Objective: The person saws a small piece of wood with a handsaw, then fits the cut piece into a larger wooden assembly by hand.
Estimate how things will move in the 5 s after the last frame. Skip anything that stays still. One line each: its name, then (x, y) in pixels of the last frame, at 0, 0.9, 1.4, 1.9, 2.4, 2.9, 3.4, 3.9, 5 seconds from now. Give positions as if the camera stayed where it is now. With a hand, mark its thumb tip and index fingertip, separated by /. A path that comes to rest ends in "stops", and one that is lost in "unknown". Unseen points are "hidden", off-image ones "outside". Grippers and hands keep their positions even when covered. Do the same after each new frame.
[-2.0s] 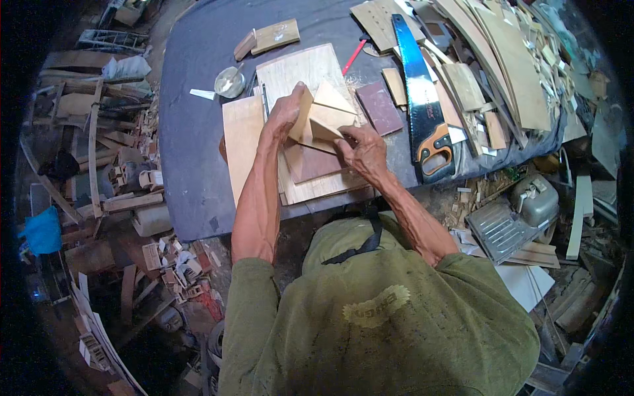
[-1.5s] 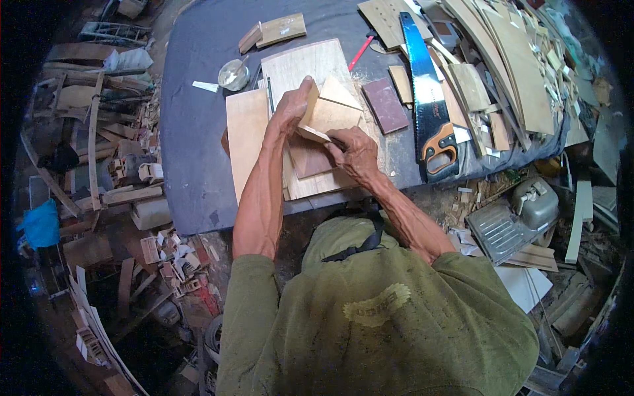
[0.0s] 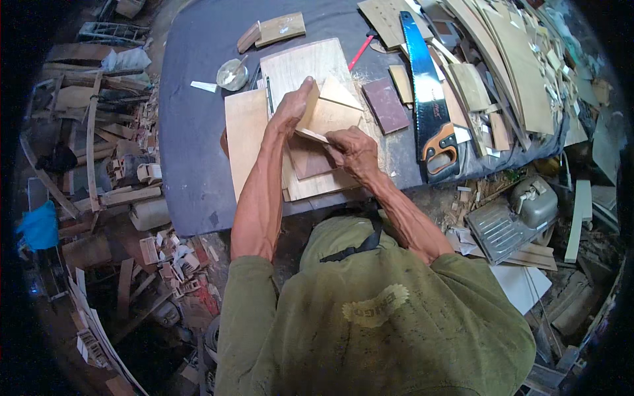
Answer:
triangular wood piece: (314, 137) (313, 136) (315, 137) (328, 132) (326, 142) (325, 143) (322, 143) (323, 144) (323, 148)
left hand: (309, 78)/(309, 98) (313, 80)/(305, 97) (315, 95)/(311, 106) (309, 97)/(308, 99) (304, 120)/(302, 116) (309, 126)/(300, 130) (307, 127)/(296, 134) stops
right hand: (329, 149)/(328, 139) (326, 148)/(326, 140) (328, 148)/(326, 140) (339, 145)/(346, 135) (343, 147)/(343, 137) (341, 149)/(339, 140) (335, 151)/(333, 142) (336, 151)/(333, 143) (339, 155)/(334, 148)

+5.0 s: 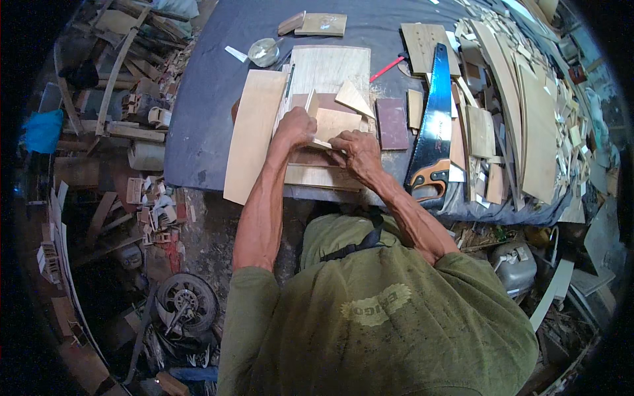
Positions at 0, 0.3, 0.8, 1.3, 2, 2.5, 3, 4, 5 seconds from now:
triangular wood piece: (322, 144) (323, 144) (324, 144) (333, 148) stops
triangular wood piece: (353, 98) (353, 98) (353, 98) (353, 98) (353, 98) (353, 98) (353, 98) (350, 92) (328, 107)
right hand: (334, 155)/(332, 147) (335, 155)/(333, 146) (333, 156)/(332, 146) (378, 123)/(379, 109) (352, 159)/(354, 151) (353, 158)/(352, 151) (355, 158)/(353, 148) (359, 107)/(367, 106) (341, 119)/(343, 111)

